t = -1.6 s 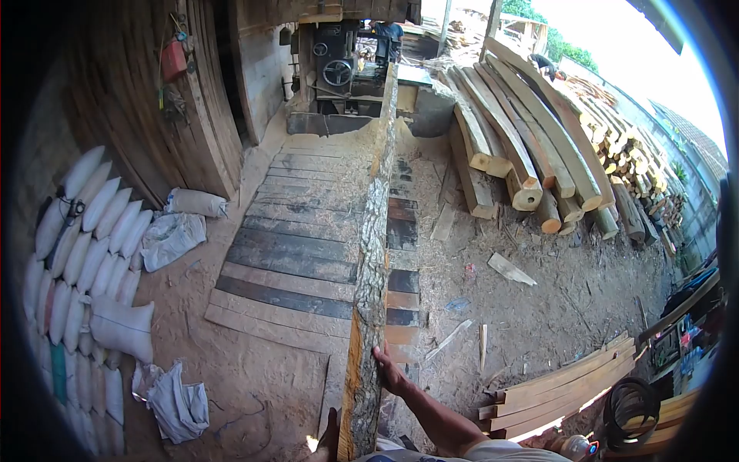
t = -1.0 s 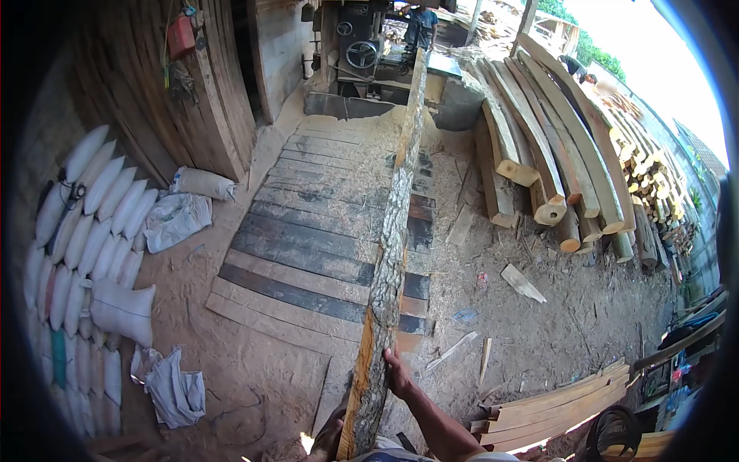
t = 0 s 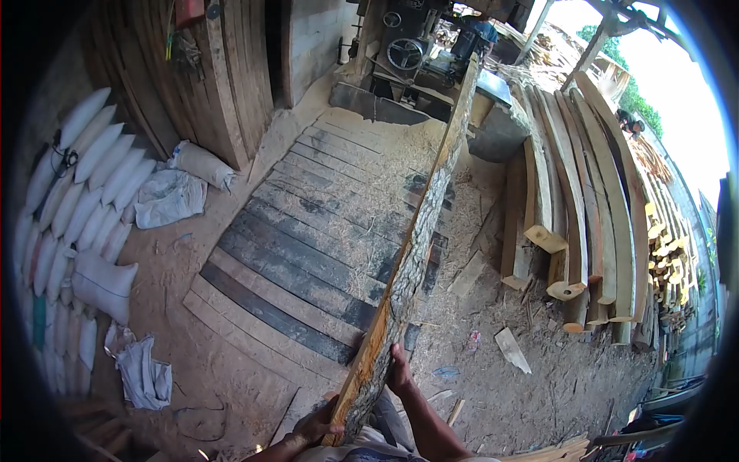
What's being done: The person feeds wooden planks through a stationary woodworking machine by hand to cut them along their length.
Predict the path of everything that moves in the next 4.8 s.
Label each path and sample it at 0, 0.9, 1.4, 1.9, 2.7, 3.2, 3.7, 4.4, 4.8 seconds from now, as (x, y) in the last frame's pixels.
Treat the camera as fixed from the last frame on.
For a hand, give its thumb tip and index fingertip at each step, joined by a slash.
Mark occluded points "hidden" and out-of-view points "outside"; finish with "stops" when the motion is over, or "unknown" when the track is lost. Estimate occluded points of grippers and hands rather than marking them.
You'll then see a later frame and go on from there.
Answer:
long wooden plank with bark edge: (418, 243) (448, 152) (457, 121) (460, 107) (465, 93) (466, 85) (467, 83) (474, 63) (474, 63)
left hand: (343, 430)/(345, 396) (429, 220)/(423, 215) (454, 149)/(445, 155) (462, 115)/(453, 123) (468, 86)/(461, 92) (470, 71)/(467, 77) (468, 77)/(465, 81) (435, 113)/(429, 119) (439, 107)/(435, 112)
right hand: (396, 346)/(384, 338) (453, 180)/(445, 183) (465, 131)/(461, 140) (471, 105)/(465, 110) (474, 85)/(471, 91) (473, 84)/(474, 84) (474, 73)/(475, 76) (470, 98)/(465, 104) (479, 110)/(475, 116)

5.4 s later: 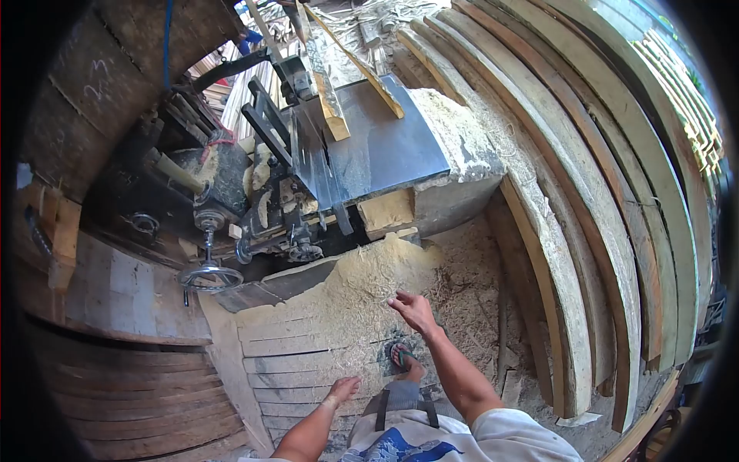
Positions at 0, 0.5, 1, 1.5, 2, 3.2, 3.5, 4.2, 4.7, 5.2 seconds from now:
long wooden plank with bark edge: (324, 92) (360, 166) (422, 299) (428, 295) (413, 222) (417, 233) (417, 233) (417, 233) (450, 358) (427, 416)
left hand: (359, 376)/(359, 381) (357, 320)/(375, 322) (432, 387)/(459, 377) outside/(461, 458) (313, 256)/(301, 256) (288, 249)/(294, 253) (300, 235)/(290, 232) (378, 381)/(369, 378) outside outside
right hand: (391, 301)/(400, 293) (374, 279)/(405, 252) outside/(495, 434) outside (426, 340)/(444, 315) (302, 248)/(313, 251) (304, 250)/(317, 251) (495, 428)/(497, 424) outside outside

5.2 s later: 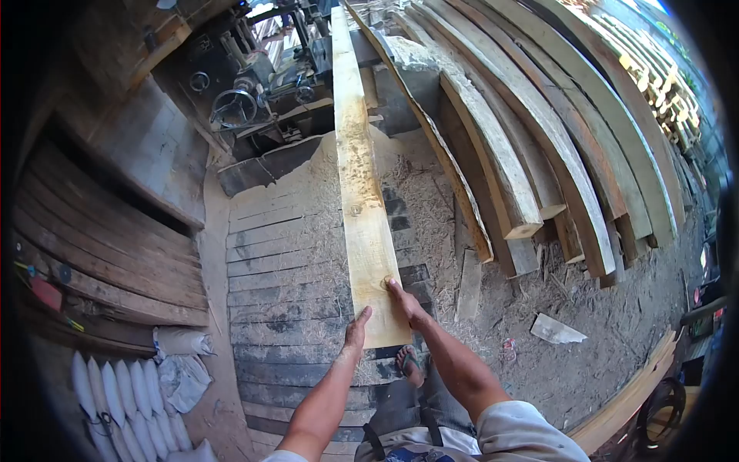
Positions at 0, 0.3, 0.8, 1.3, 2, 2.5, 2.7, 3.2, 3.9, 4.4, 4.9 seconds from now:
long wooden plank with bark edge: (361, 185) (375, 248) (427, 371) (415, 458) outside outside outside outside outside outside (381, 414)
left hand: (370, 309)/(369, 310) (404, 405)/(410, 400) outside outside unknown
right hand: (393, 281)/(382, 295) (429, 386)/(420, 386) outside outside unknown

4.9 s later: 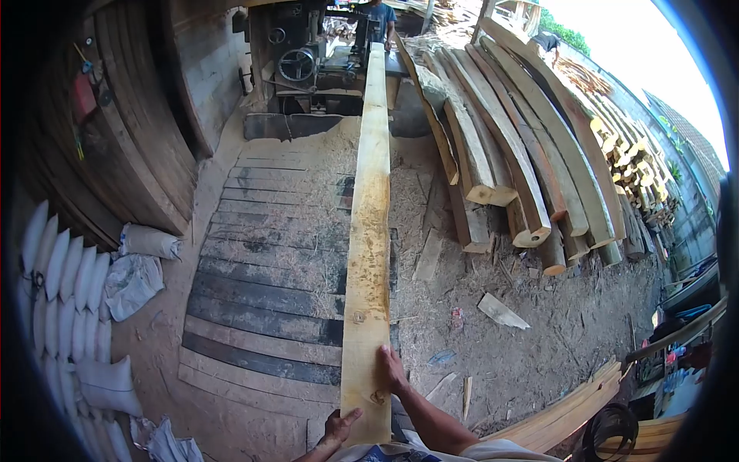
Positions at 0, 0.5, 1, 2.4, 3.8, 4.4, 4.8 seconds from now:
long wooden plank with bark edge: (369, 243) (373, 141) (372, 91) (374, 41) (377, 30) stops
left hand: (360, 412)/(356, 410) (363, 308)/(360, 318) (365, 207)/(363, 221) (373, 86)/(370, 96) (337, 100)/(330, 106) (361, 87)/(354, 91) (371, 76)/(366, 83)
right hand: (385, 346)/(380, 341) (387, 246)/(383, 248) (384, 165)/(380, 170) (380, 81)/(383, 85) (383, 76)/(386, 78) (391, 121)/(394, 132) (384, 186)/(380, 194)

